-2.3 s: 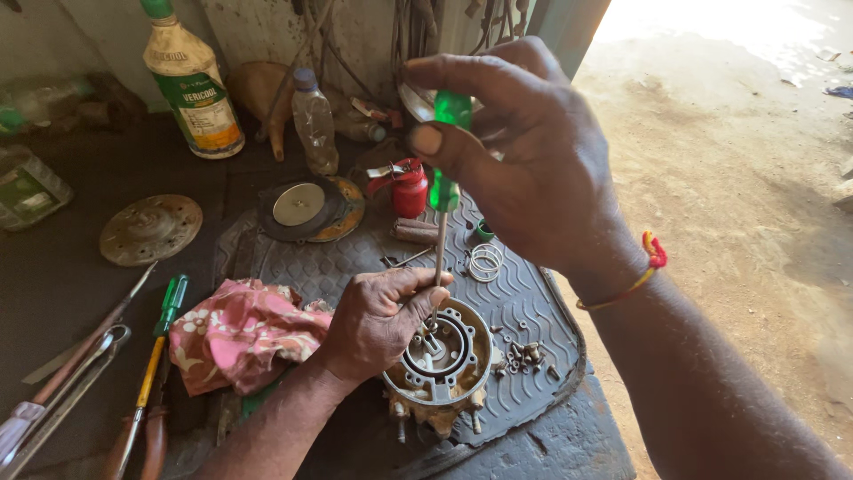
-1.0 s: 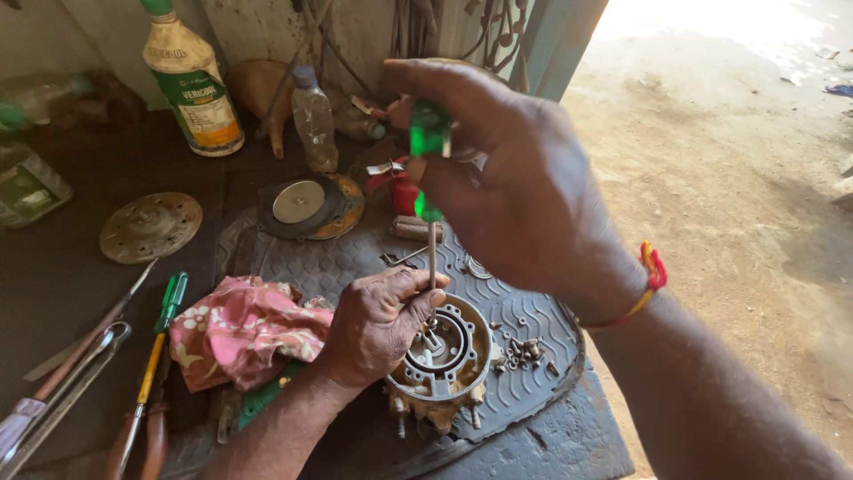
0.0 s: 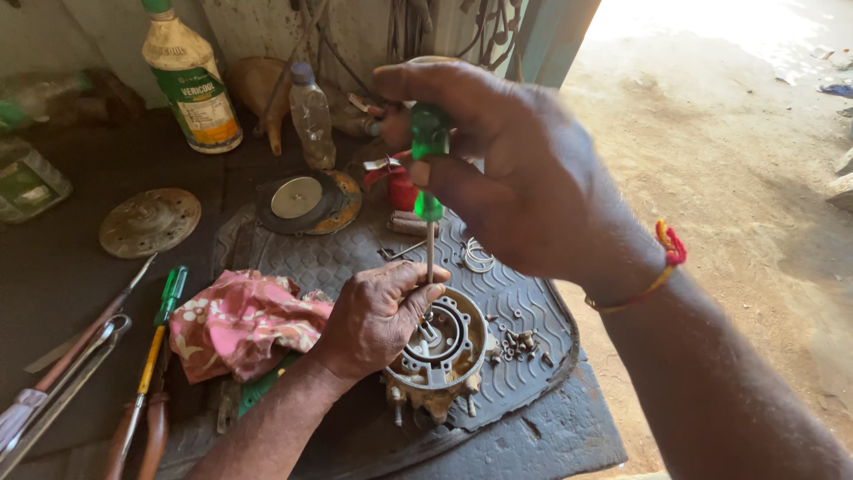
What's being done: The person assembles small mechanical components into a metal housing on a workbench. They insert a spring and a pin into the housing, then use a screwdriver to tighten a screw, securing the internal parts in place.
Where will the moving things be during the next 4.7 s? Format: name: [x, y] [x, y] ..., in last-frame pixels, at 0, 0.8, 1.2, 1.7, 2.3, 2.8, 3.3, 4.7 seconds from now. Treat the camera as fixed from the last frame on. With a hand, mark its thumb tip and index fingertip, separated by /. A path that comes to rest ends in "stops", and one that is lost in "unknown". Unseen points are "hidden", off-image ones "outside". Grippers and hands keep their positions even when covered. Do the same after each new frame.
green-handled screwdriver: [429, 213] [423, 209] [438, 196] [432, 204] [424, 207] [426, 206] [437, 192] [420, 201]
left hand: [439, 289]/[443, 274] [438, 283]/[439, 266] [454, 241]/[434, 202] [436, 201]/[442, 185] [408, 166]/[434, 156] [406, 161]/[416, 157] [418, 159]/[428, 155] [412, 168]/[404, 134]
right hand: [415, 170]/[388, 77] [384, 170]/[387, 65] [400, 159]/[403, 56] [409, 151]/[405, 56] [406, 141]/[401, 60] [408, 142]/[395, 64] [402, 136]/[402, 69] [388, 131]/[414, 86]

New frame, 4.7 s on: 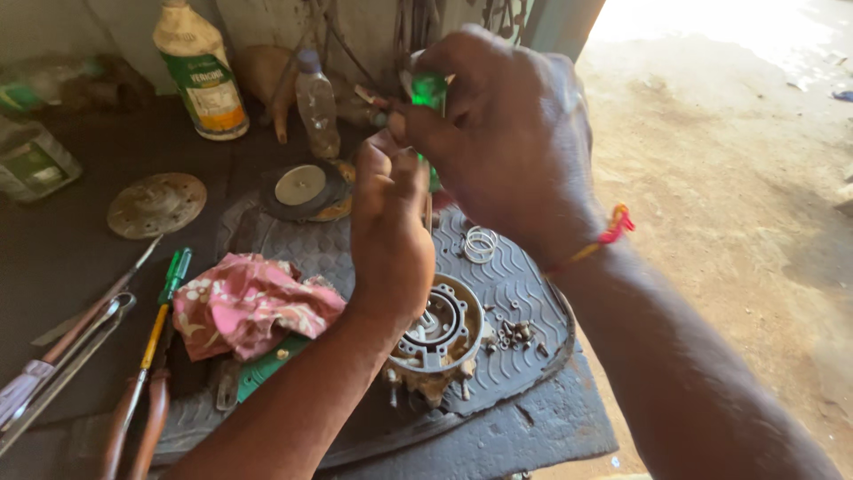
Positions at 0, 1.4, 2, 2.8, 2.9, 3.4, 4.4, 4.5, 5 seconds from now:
green-handled screwdriver: [429, 187] [436, 185] [455, 163] [433, 169] [430, 170] [416, 174] [430, 197] [423, 194] [403, 185]
left hand: [422, 157]/[415, 125] [492, 160]/[480, 134] [476, 71]/[489, 112] [452, 65]/[456, 139] [480, 85]/[481, 139] [431, 81]/[461, 108] [461, 126]/[476, 133] [452, 111]/[471, 131] [408, 98]/[431, 119]
right hand: [402, 117]/[428, 76] [404, 81]/[402, 44] [428, 319]/[456, 269] [392, 359]/[450, 269] [392, 361]/[444, 276] [445, 311]/[431, 289] [458, 306]/[448, 287] [464, 309]/[456, 283] [461, 317]/[466, 280]

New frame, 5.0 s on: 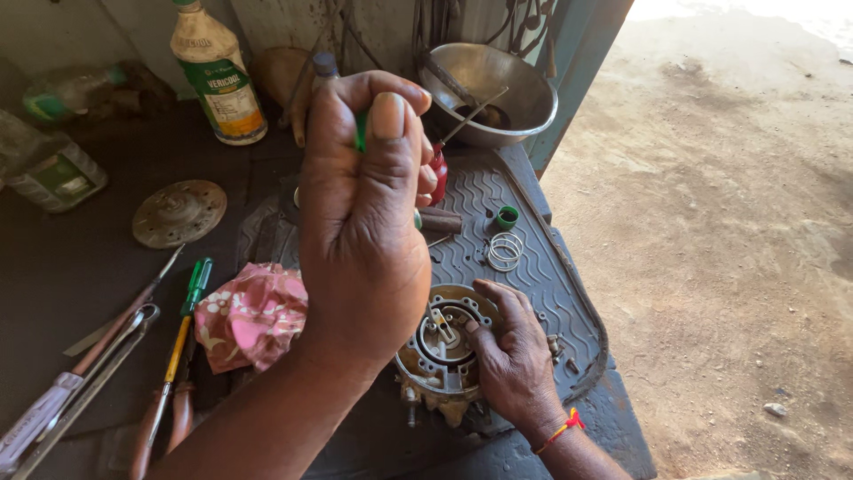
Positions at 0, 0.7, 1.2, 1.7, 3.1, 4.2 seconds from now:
green-handled screwdriver: [393, 207] [407, 222] [419, 228] [433, 200] [423, 228] hidden
left hand: [393, 107]/[423, 127] [398, 136]/[426, 148] [400, 144]/[436, 168] [407, 82]/[464, 135] [426, 48]/[459, 150] [413, 87]/[433, 132]

